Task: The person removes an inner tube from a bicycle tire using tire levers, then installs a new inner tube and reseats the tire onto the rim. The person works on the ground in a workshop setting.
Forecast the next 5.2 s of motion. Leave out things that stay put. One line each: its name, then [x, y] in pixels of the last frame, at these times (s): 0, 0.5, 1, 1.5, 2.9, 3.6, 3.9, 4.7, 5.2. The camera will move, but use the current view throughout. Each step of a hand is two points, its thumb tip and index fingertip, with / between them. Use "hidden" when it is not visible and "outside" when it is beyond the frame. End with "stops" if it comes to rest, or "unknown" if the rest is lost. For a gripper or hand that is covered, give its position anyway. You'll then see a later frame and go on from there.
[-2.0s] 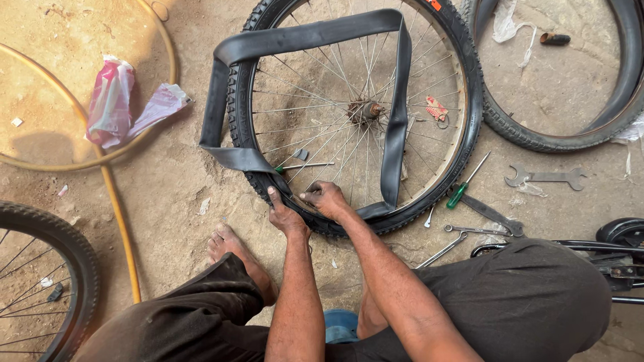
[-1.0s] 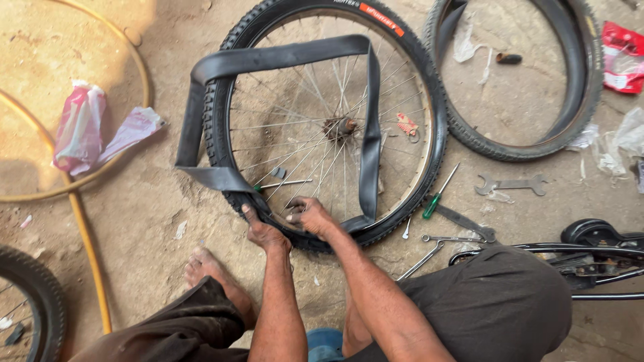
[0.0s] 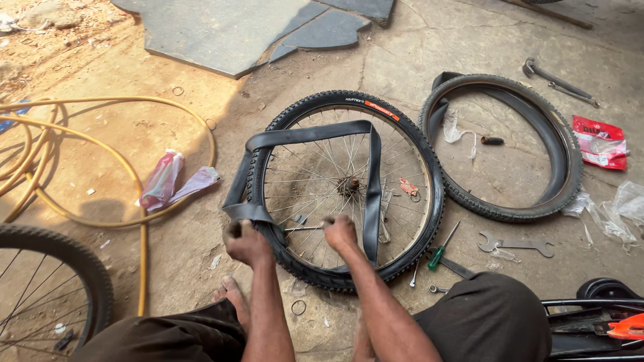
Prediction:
spoked bicycle wheel with orange-labelled black tire: [344, 188] [363, 225] [363, 225] [363, 225] [354, 189] [354, 181] stops
flat black rubber inner tube: [374, 169] [381, 205] [381, 205] [381, 205] [365, 166] [375, 160] [380, 159] stops
left hand: [242, 219]/[237, 220] [116, 294]/[113, 287] [141, 356]/[138, 348] [110, 359]/[112, 349] [268, 245]/[281, 258] [269, 228]/[285, 240] [272, 221]/[285, 230] [267, 219]/[280, 231] [269, 218]/[280, 225]
right hand: [323, 223]/[323, 220] [465, 237]/[466, 230] [444, 309]/[442, 302] [399, 297]/[398, 292] [316, 248]/[315, 243] [306, 248]/[310, 247] [305, 245]/[306, 244] [298, 241]/[299, 247] [299, 241]/[302, 245]

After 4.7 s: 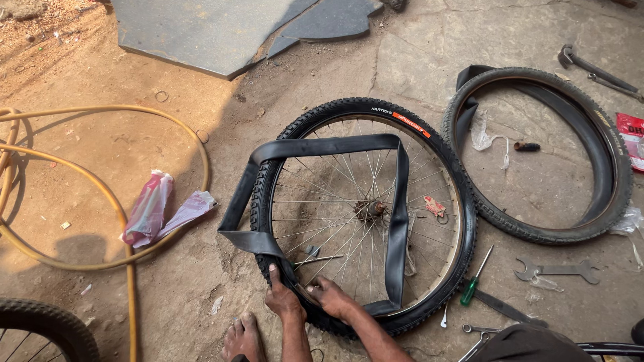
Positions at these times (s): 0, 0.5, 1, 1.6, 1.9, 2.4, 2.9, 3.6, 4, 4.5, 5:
spoked bicycle wheel with orange-labelled black tire: [365, 212] [366, 213] [364, 208] [366, 210] [368, 221] [379, 226] [374, 220] [386, 214] [381, 215] [386, 215] [383, 210]
flat black rubber inner tube: [401, 189] [402, 191] [399, 187] [402, 190] [405, 200] [407, 207] [406, 200] [424, 188] [416, 185] [423, 187] [421, 182]
left hand: [271, 267]/[287, 278] [273, 268]/[286, 274] [273, 269]/[286, 274] [273, 265]/[282, 277] [302, 271]/[288, 270] [373, 357]/[360, 325] [354, 352]/[357, 307] [340, 326]/[349, 286] [337, 320]/[346, 294] [339, 317]/[344, 296] [332, 309]/[336, 312]
right hand: [308, 289]/[308, 293] [308, 288]/[311, 289] [313, 282]/[316, 288] [312, 293]/[314, 283] [368, 256]/[367, 247] [393, 293]/[380, 275] [395, 290]/[377, 286] [426, 348]/[403, 297] [409, 343]/[389, 301] [421, 338]/[400, 314] [396, 340]/[387, 325]

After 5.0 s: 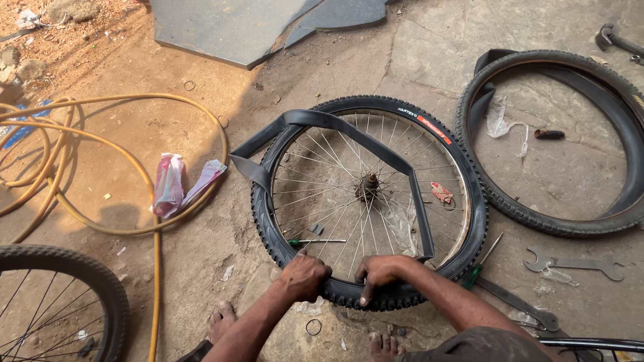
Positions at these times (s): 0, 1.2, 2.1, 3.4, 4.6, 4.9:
spoked bicycle wheel with orange-labelled black tire: [369, 195] [362, 204] [362, 210] [362, 209] [361, 205] [355, 202]
flat black rubber inner tube: [406, 169] [392, 183] [386, 188] [367, 159] [355, 178] [360, 174]
left hand: [313, 283]/[317, 285] [338, 293]/[334, 288] [315, 292]/[315, 277] [314, 291]/[308, 280] [318, 300]/[326, 276] [316, 307]/[319, 277]
right hand: [363, 311]/[361, 299] [351, 295]/[348, 289] [355, 309]/[347, 299] [349, 297]/[345, 295] [369, 252]/[373, 253] [350, 273]/[349, 261]

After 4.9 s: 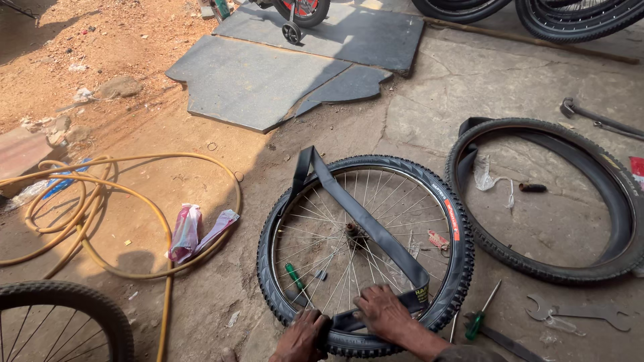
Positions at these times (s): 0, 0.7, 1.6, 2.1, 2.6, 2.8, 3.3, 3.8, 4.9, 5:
flat black rubber inner tube: [366, 221] [365, 223] [366, 228] [367, 228] [373, 215] [382, 216] [400, 224] [392, 225] [395, 226] [401, 228]
left hand: [325, 356]/[329, 323] [312, 344]/[318, 320] [324, 343]/[323, 341] [311, 352]/[313, 331] [325, 351]/[325, 313] [326, 348]/[323, 308] [322, 353]/[318, 313] [316, 351]/[314, 327] [303, 335]/[310, 331] [293, 327]/[305, 314]
right hand: [360, 318]/[358, 306] [364, 343]/[353, 327] outside/[354, 352] [384, 261]/[388, 253] [373, 238]/[381, 240] [394, 237]/[392, 228] [359, 309]/[347, 303] outside/[354, 331] [351, 358]/[342, 340] [348, 333]/[341, 322]

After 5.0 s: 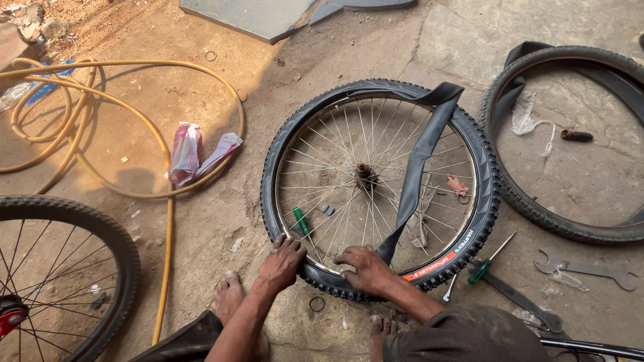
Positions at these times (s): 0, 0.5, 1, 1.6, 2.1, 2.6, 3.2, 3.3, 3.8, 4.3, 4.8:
spoked bicycle wheel with orange-labelled black tire: [376, 185] [370, 183] [371, 184] [367, 179] [369, 184] [364, 174] [364, 185] [367, 184] [357, 181] [359, 181] [369, 187]
flat black rubber inner tube: [414, 173] [410, 175] [408, 181] [450, 184] [482, 202] [470, 210] [403, 182] [398, 178] [371, 160] [369, 167] [386, 172]
left hand: [288, 263]/[301, 251] [329, 291]/[334, 265] [318, 285]/[322, 262] [330, 288]/[334, 261] [336, 293]/[336, 260] [340, 284]/[344, 253] [337, 295]/[340, 270] [332, 296]/[335, 276] [313, 301]/[323, 270] [315, 285]/[320, 268] [309, 289]/[319, 273]
right hand: [343, 274]/[336, 263] [384, 247]/[372, 226] [422, 186]/[418, 168] [468, 186]/[446, 181] [484, 195]/[511, 178] [395, 242]/[375, 234] [404, 304]/[379, 262] [399, 302]/[380, 270] [352, 281]/[350, 276] [360, 271]/[345, 273] [343, 295]/[334, 283]

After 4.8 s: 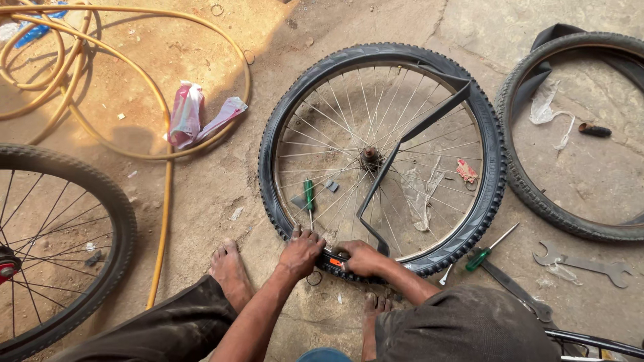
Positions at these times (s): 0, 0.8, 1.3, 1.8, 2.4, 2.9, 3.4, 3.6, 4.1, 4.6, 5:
spoked bicycle wheel with orange-labelled black tire: [378, 160] [373, 149] [368, 148] [380, 159] [375, 155] [365, 148] [368, 152] [374, 153] [376, 149] [381, 149] [376, 157]
flat black rubber inner tube: [397, 146] [388, 144] [411, 161] [427, 173] [413, 198] [411, 199] [401, 232] [406, 251] [418, 239] [443, 213] [451, 216]
left hand: [309, 260]/[320, 245] [316, 255]/[321, 218] [333, 255]/[331, 233] [334, 263]/[335, 248] [293, 241]/[303, 231] [337, 261]/[337, 248] [312, 257]/[331, 229] [312, 252]/[326, 228] [322, 256]/[344, 235] [332, 247]/[337, 231] [325, 254]/[332, 240]
right hand: [344, 268]/[335, 255] [378, 198]/[358, 201] [375, 268]/[370, 233] [397, 282]/[384, 256] [361, 286]/[359, 260] [344, 266]/[348, 254] [357, 248]/[352, 230] [354, 274]/[353, 245] [372, 275]/[363, 241] [384, 266]/[364, 234] [384, 280]/[359, 243]

